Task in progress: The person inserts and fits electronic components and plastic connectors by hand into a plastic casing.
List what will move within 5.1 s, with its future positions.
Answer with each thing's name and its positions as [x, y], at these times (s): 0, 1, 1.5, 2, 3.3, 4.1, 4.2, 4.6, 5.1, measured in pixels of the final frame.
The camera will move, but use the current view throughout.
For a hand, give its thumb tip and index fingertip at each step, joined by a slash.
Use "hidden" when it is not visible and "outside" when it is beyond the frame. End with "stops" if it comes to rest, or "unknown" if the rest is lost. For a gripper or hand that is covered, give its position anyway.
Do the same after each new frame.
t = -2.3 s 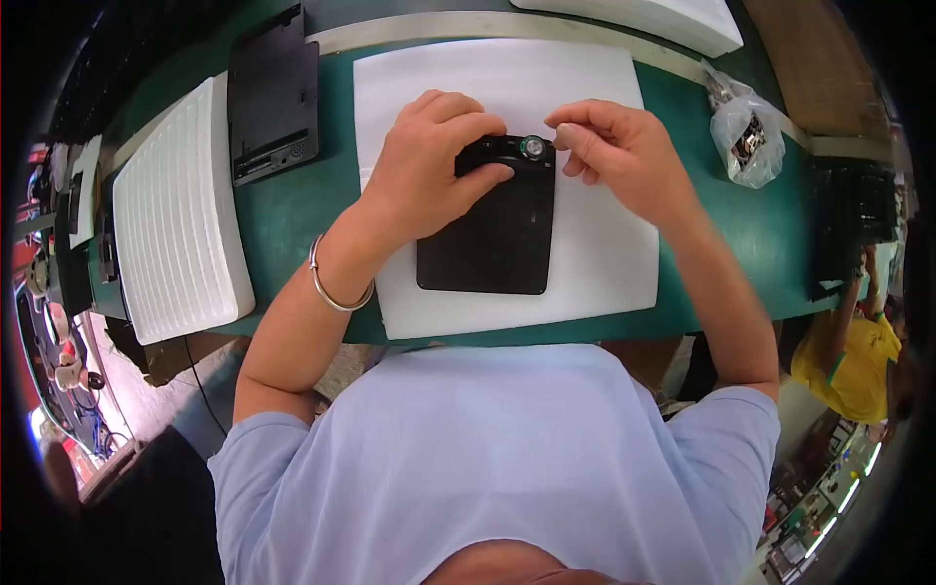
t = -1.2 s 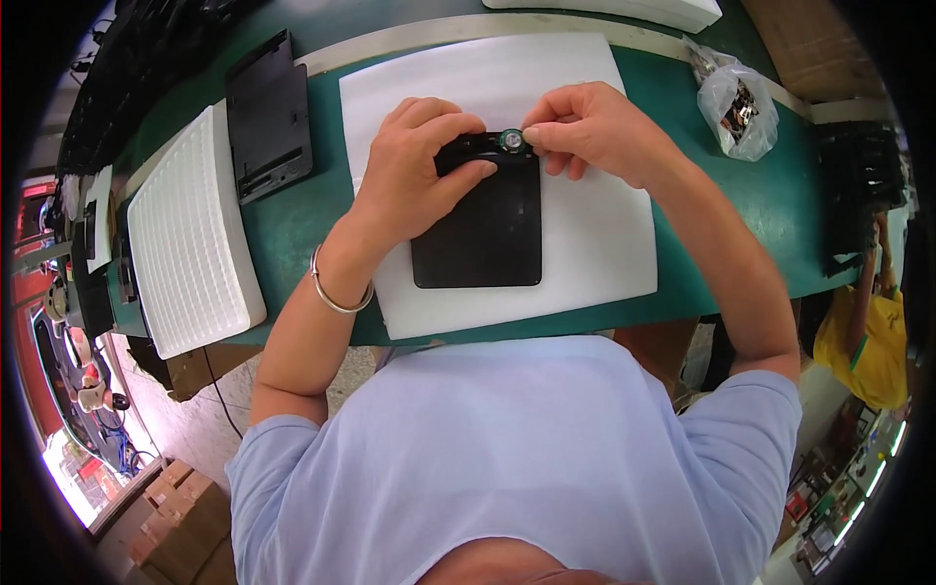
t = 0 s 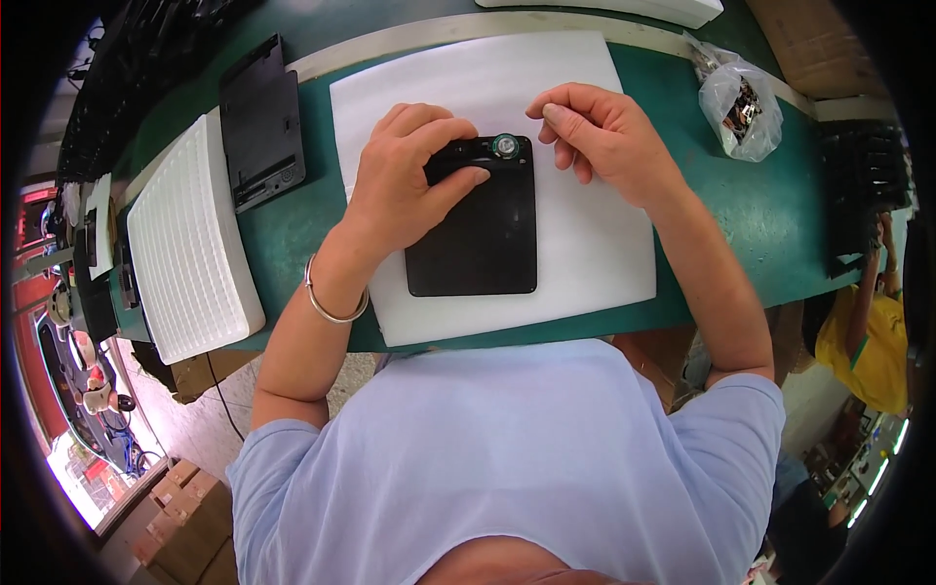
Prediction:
black plastic casing: [472, 219] [450, 213] stops
round green circuit board with coin cell: [505, 146] [489, 128] stops
left hand: [475, 173]/[470, 137] [479, 169]/[476, 134] [468, 154]/[461, 121] [470, 156]/[462, 125] [462, 154]/[455, 120] stops
right hand: [544, 109]/[525, 116] [738, 111]/[741, 105] [733, 104]/[737, 102] [751, 109]/[753, 102] [605, 179]/[603, 172] [593, 186]/[605, 171] [597, 188]/[602, 169] [605, 187]/[601, 165] [598, 183]/[603, 169]

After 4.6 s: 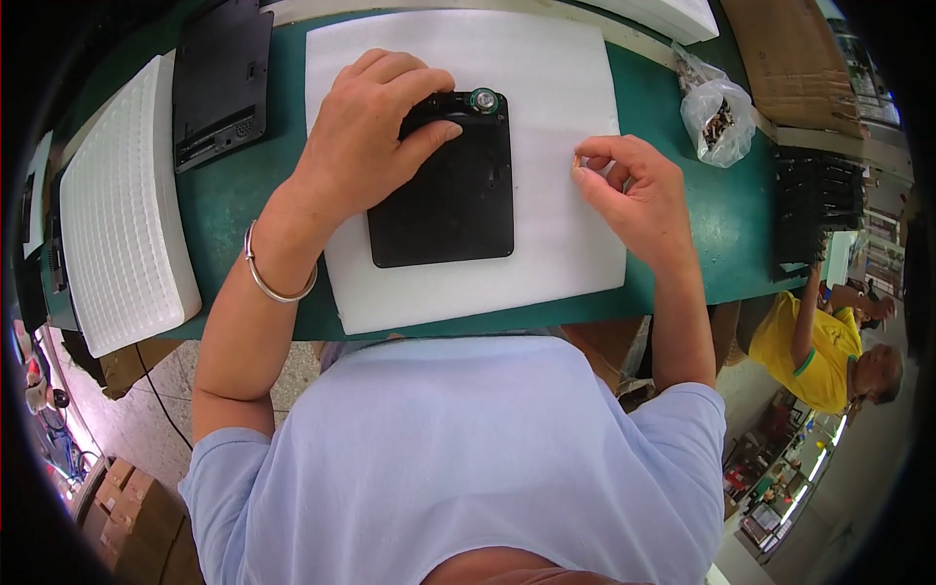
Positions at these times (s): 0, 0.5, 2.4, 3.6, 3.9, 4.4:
small orange and black connector: [578, 161] [569, 160] [501, 168] [501, 170] [500, 173] [494, 179]
left hand: [443, 124]/[446, 85] [444, 124]/[447, 86] [449, 124]/[451, 83] [453, 122]/[453, 84] [451, 122]/[452, 83] [451, 125]/[466, 81]
right hand: [581, 177]/[580, 156] [574, 172]/[580, 159] [510, 180]/[507, 157] [516, 182]/[511, 152] [508, 185]/[506, 158] [532, 77]/[517, 80]

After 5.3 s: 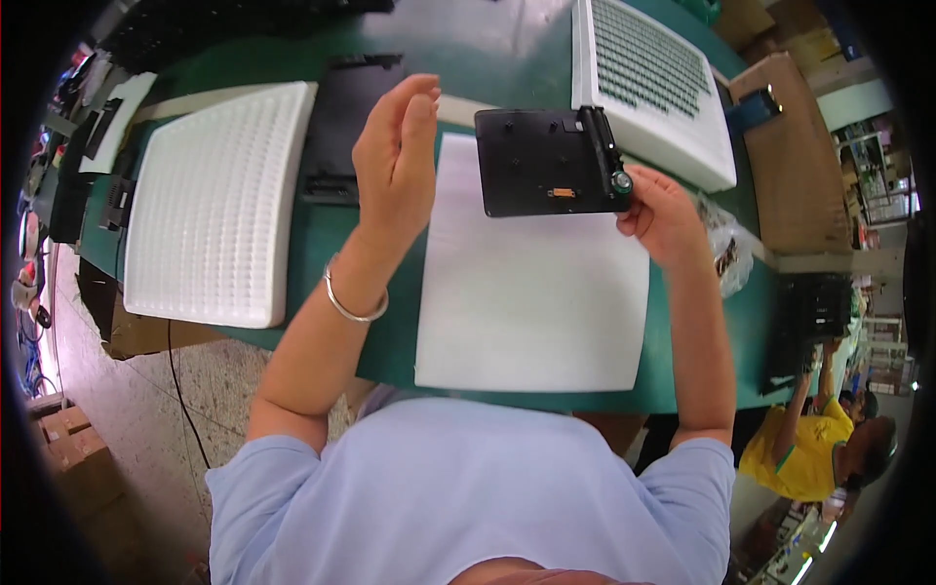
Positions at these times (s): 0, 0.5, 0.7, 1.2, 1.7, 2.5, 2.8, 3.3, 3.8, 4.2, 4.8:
black plastic casing: [550, 162] [480, 27] [484, 19] [452, 13] [447, 19] [447, 19] [447, 19] [447, 19] [447, 19] hidden hidden
black plastic casing: [339, 146] [339, 146] [339, 146] [339, 146] [339, 146] [374, 153] [563, 163] [528, 287] stops
round green circuit board with coin cell: [622, 183] [508, 37] [482, 30] [429, 21] [421, 23] [421, 23] [421, 23] hidden hidden hidden hidden
small orange and black connector: [562, 193] [469, 35] hidden hidden hidden hidden hidden hidden hidden hidden hidden
left hand: [437, 104]/[440, 86] [469, 137]/[462, 98] [486, 152]/[479, 111] [480, 141]/[469, 103] [486, 148]/[480, 115] [550, 230]/[559, 217] [458, 133]/[454, 95] [522, 239]/[532, 216] [515, 245]/[522, 220] [516, 252]/[524, 227] [518, 251]/[523, 229]
right hand: [624, 171]/[605, 174] [514, 49]/[503, 48] [500, 39]/[492, 36] [457, 30]/[444, 37] [453, 32]/[443, 42] [415, 121]/[421, 109] [615, 203]/[610, 183] [544, 350]/[545, 328] [578, 328]/[585, 308] [713, 254]/[718, 248] [732, 254]/[734, 241]

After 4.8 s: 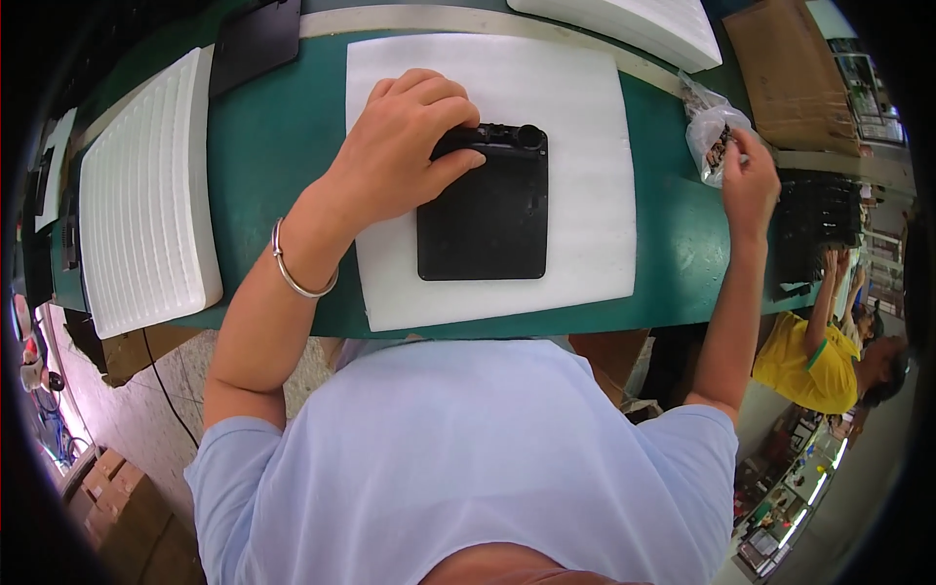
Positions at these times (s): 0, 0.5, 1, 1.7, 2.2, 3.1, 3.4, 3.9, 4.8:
small orange and black connector: hidden [577, 180] [575, 184] [560, 169] [562, 170] [566, 172] [568, 174] [548, 192] [537, 198]
right hand: [728, 143]/[729, 129] [588, 190]/[582, 175] [585, 200]/[576, 172] [577, 196]/[581, 156] [563, 188]/[573, 165] [571, 189]/[574, 161] [574, 188]/[575, 167] [559, 202]/[556, 177] [548, 209]/[544, 190]

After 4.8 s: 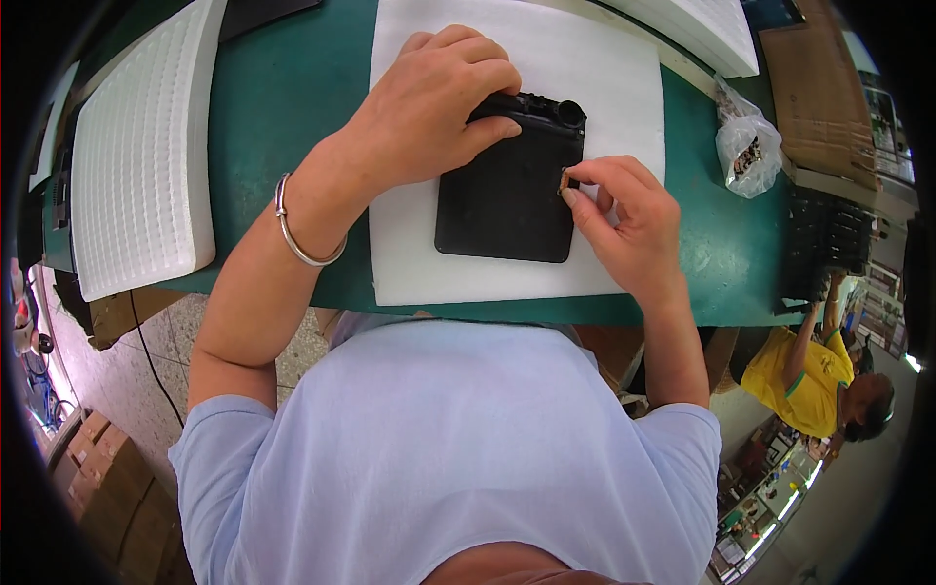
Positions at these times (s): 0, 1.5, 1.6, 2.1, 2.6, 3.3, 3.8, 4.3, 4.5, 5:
round green circuit board with coin cell: hidden hidden hidden hidden [617, 115] [609, 101] [609, 101] [608, 105] [605, 105] [573, 117]
right hand: [573, 195]/[572, 174] outside outside outside [624, 106]/[629, 111] [610, 107]/[618, 96] [616, 114]/[612, 91] [613, 115]/[616, 99] [605, 119]/[617, 103] [581, 132]/[581, 111]

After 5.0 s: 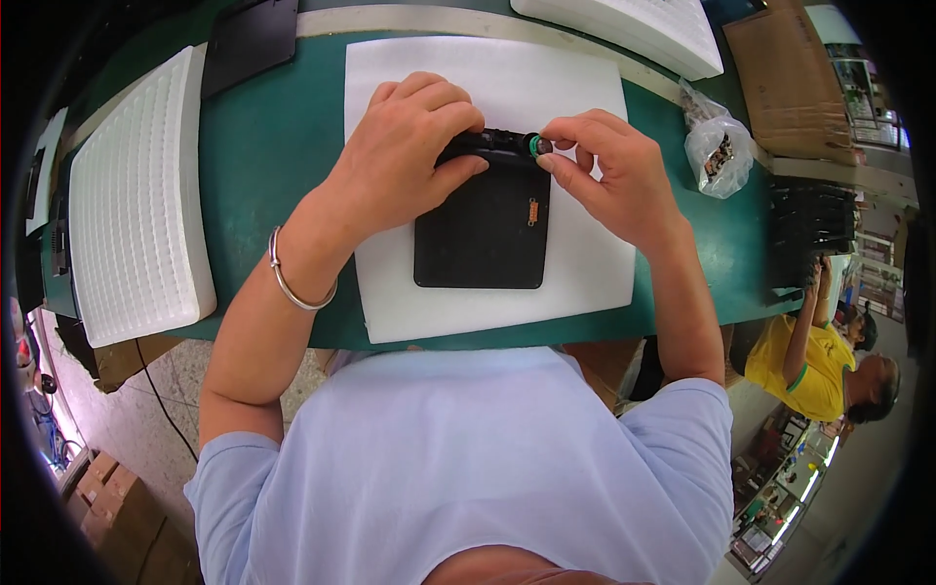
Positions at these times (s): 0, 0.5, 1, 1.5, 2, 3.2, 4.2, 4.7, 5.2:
black plastic casing: [483, 211] [479, 212] [480, 211] [481, 212] [481, 211] [487, 211] [489, 199] [490, 195] [484, 189]
round green circuit board with coin cell: [540, 146] [534, 145] [532, 144] [532, 145] [533, 143] [523, 144] [526, 132] stops
left hand: [468, 161]/[471, 130] [467, 163]/[471, 131] [471, 160]/[471, 132] [467, 161]/[470, 130] [469, 160]/[472, 130] [461, 160]/[463, 129] [461, 146]/[464, 112] stops
right hand: [549, 159]/[547, 139] [542, 158]/[542, 138] [542, 157]/[539, 137] [542, 152]/[545, 139] [540, 152]/[545, 142] [538, 123]/[535, 146] [560, 122]/[536, 130] [558, 145]/[533, 138] [535, 114]/[539, 138]

